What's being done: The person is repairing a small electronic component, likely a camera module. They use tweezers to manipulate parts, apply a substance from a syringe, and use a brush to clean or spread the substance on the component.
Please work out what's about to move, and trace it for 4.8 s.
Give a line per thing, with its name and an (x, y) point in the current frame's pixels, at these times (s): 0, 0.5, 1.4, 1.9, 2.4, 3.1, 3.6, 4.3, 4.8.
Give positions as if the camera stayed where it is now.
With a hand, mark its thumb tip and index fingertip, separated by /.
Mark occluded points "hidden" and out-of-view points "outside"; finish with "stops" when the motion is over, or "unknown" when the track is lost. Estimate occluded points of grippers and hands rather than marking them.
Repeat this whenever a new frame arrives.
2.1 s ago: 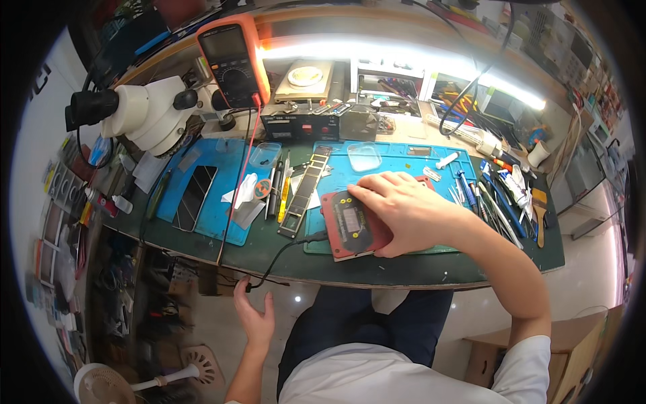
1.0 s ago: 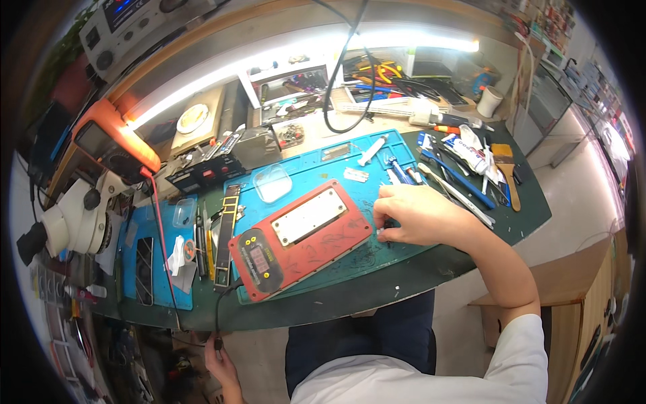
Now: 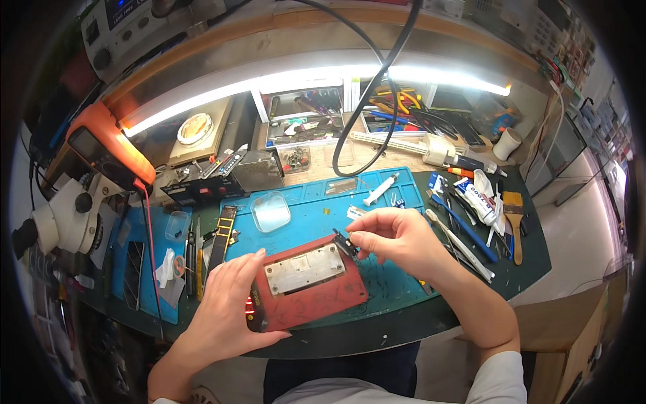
small black electronic module: (345, 243) (350, 252) (349, 256) (349, 255) (348, 258) (343, 254) (337, 260) (333, 255) (254, 297)
left hand: (285, 337)/(265, 252) (339, 260)/(346, 220) (293, 267)/(303, 250) (287, 267)/(294, 250) (295, 276)/(301, 260) (274, 249)/(278, 239) (290, 268)/(291, 246) (318, 263)/(323, 245) (246, 290)/(247, 286)
right hand: (355, 237)/(348, 234) (355, 257)/(345, 233) (358, 257)/(351, 244) (360, 255)/(353, 240) (357, 256)/(351, 247) (349, 259)/(345, 240) (358, 261)/(354, 252) (351, 264)/(350, 256) (360, 244)/(352, 239)

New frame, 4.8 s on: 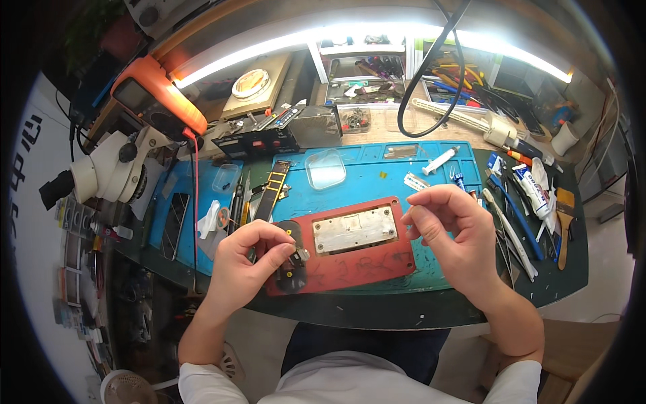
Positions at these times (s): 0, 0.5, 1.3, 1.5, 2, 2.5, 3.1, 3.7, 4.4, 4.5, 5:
small black electronic module: (297, 255) (285, 237) (266, 255) (275, 233) (302, 180) (292, 203) (309, 226) (308, 229) (348, 273) (349, 272) (351, 254)
metal tweezers with yellow band: hidden (457, 237) (457, 237) (457, 237) (457, 237) (465, 239) (476, 242) (504, 260) (385, 294) (386, 292) (388, 274)
left hand: (289, 246)/(291, 243) (276, 241)/(278, 224) (260, 255)/(258, 240) (270, 240)/(270, 224) (295, 187)/(298, 167) (285, 205)/(287, 187) (300, 232)/(305, 210) (302, 233)/(305, 210) (341, 289)/(335, 266) stops
right hand: (416, 212)/(409, 205) (509, 152)/(499, 134) (494, 234)/(495, 222) (488, 223)/(491, 208) (523, 206)/(526, 194) (454, 232)/(457, 220) (484, 224)/(471, 209) (490, 225)/(497, 211) (362, 292)/(362, 280) (364, 292)/(363, 279) (376, 273)/(365, 258)

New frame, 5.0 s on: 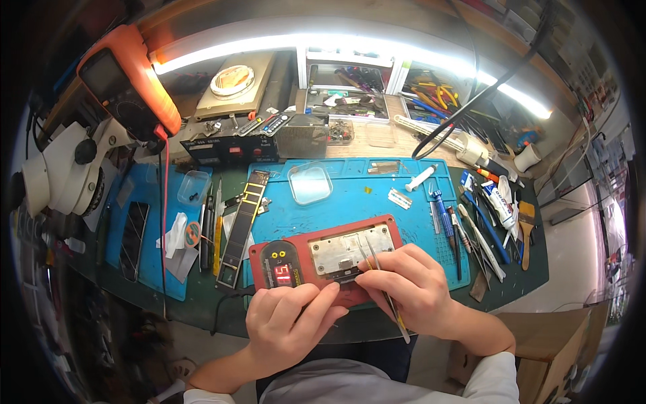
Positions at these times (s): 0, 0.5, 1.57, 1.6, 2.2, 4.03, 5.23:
metal tweezers with yellow band: (385, 289) (387, 287) (411, 284) (411, 284) (410, 286) hidden (403, 283)

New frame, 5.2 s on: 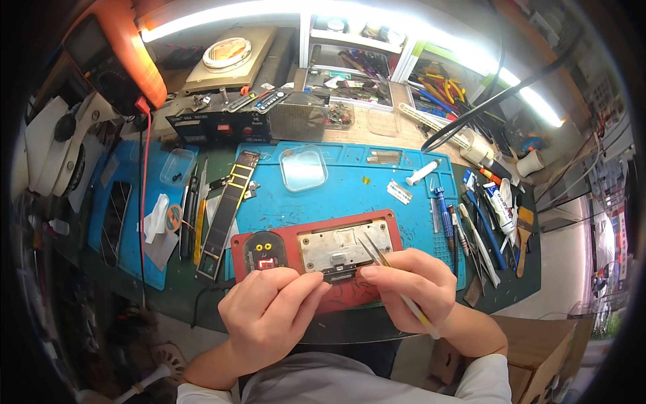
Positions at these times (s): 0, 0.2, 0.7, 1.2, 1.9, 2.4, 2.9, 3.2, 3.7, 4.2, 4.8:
small black electronic module: (340, 272) (339, 270) (352, 279) (358, 232) (357, 248) (357, 250) (358, 250) (354, 260) (349, 264) (351, 276) (339, 276)
metal tweezers with yellow band: (400, 286) (388, 285) (395, 305) (420, 255) (413, 266) (412, 269) (404, 272) (405, 276) (405, 285) (383, 301) (369, 300)
left hand: (319, 286)/(314, 276) (317, 283)/(312, 272) (314, 281)/(312, 268) (344, 255)/(350, 226) (337, 258)/(346, 246) (335, 260)/(344, 247) (337, 268)/(343, 249) (336, 268)/(343, 248) (332, 254)/(341, 241) (321, 246)/(335, 240) (305, 306)/(327, 282)
right hand: (369, 283)/(362, 271) (365, 283)/(362, 272) (372, 285)/(373, 282) (381, 236)/(383, 228) (375, 255)/(374, 241) (373, 258)/(372, 243) (361, 269)/(369, 250) (363, 268)/(377, 251) (365, 273)/(379, 261) (370, 296)/(367, 291) (355, 299)/(355, 293)

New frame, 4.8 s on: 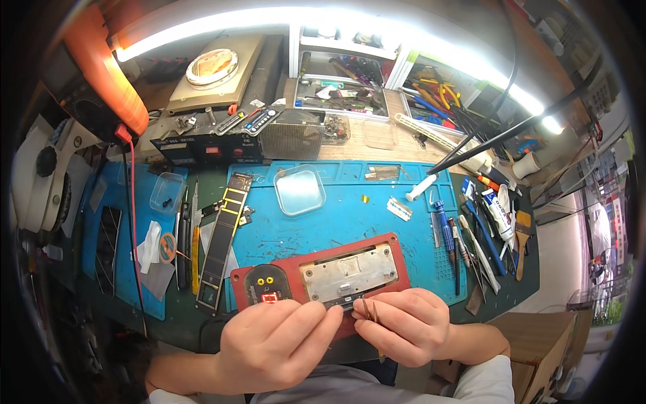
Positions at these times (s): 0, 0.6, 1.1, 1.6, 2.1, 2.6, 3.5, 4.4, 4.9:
small black electronic module: (343, 302) (347, 301) (346, 302) (346, 301) (347, 301) (346, 300) (347, 301) (416, 212) (406, 222)
metal tweezers with yellow band: (374, 323) (378, 324) (409, 324) (408, 324) (408, 324) (407, 324) (416, 318) (444, 242) (436, 228)
left hand: (311, 333)/(332, 311) (310, 332)/(334, 307) (309, 338)/(337, 307) (311, 337)/(338, 306) (313, 336)/(338, 306) (311, 336)/(338, 306) (314, 326)/(331, 309) (296, 209)/(301, 193) (187, 154)/(212, 188)
right hand: (360, 323)/(360, 319) (369, 328)/(363, 314) (375, 324)/(376, 308) (370, 325)/(371, 308) (370, 324)/(371, 309) (370, 323)/(371, 308) (378, 322)/(382, 306) (417, 222)/(424, 204) (415, 224)/(410, 215)

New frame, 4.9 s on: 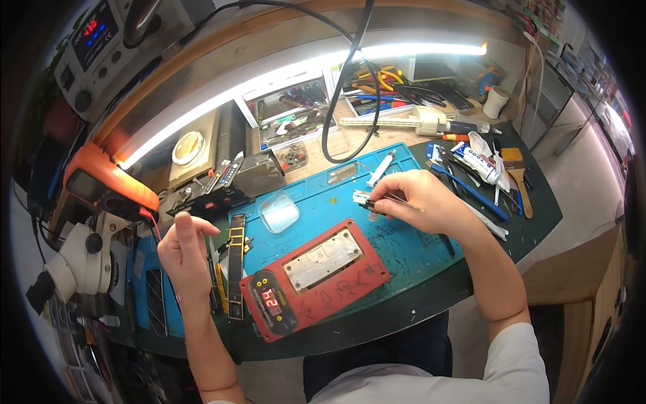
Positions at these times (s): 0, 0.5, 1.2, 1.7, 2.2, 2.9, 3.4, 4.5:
small black electronic module: (372, 207) (330, 252) (314, 259) (319, 261) (320, 261) (315, 265) (316, 264) (302, 238)
metal tweezers with yellow band: (403, 201) (382, 241) (375, 240) (379, 253) (377, 255) (374, 262) (370, 277) (399, 242)
left hand: (184, 213)/(211, 230) (304, 276)/(301, 236) (298, 263)/(294, 237) (307, 276)/(306, 247) (309, 279)/(310, 251) (307, 278)/(300, 252) (303, 277)/(298, 259) (289, 255)/(286, 241)
right hand: (379, 205)/(375, 200) (347, 253)/(332, 240) (338, 250)/(326, 243) (338, 260)/(339, 254) (339, 261)/(330, 253) (339, 264)/(330, 253) (347, 270)/(334, 263) (359, 184)/(377, 169)

